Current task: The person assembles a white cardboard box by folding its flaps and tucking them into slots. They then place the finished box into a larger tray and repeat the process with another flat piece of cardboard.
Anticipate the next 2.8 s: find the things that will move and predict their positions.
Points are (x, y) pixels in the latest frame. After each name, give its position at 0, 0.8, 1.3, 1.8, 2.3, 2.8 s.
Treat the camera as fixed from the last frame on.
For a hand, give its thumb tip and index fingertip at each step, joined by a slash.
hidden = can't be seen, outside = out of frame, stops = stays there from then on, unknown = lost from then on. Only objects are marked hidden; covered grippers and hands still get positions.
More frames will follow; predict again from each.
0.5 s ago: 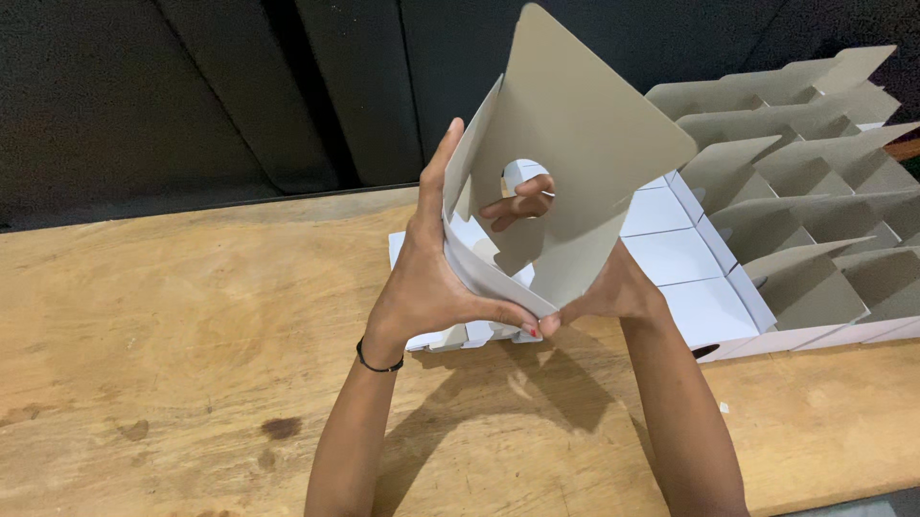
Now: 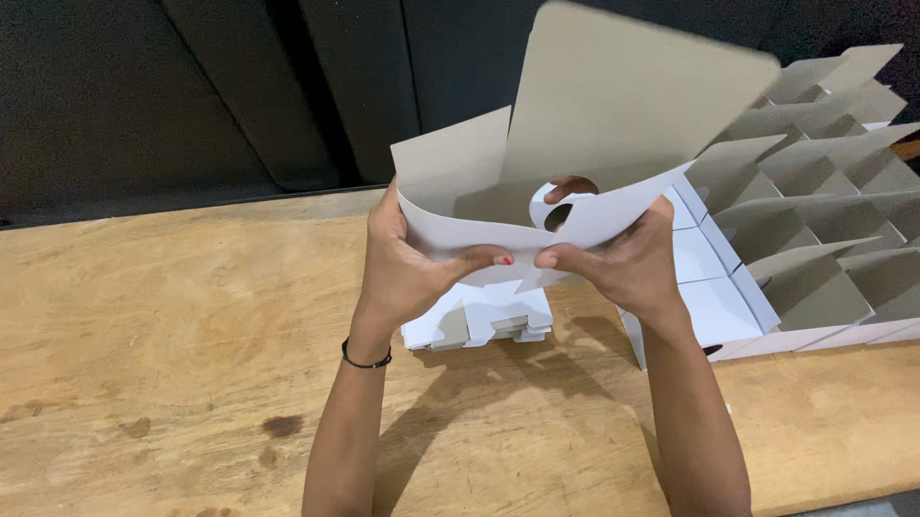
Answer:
white cardboard box blank: (553, 194) (551, 208) (534, 210) (533, 166) (525, 146) (531, 101)
left hand: (513, 259)/(456, 177) (409, 203)/(438, 230) (384, 181)/(416, 225) (381, 177)/(421, 204) (386, 178)/(419, 220) (392, 184)/(417, 237)
right hand: (534, 252)/(566, 242) (558, 214)/(598, 208) (566, 214)/(590, 213) (591, 184)/(603, 183) (638, 170)/(606, 187) (680, 168)/(629, 188)

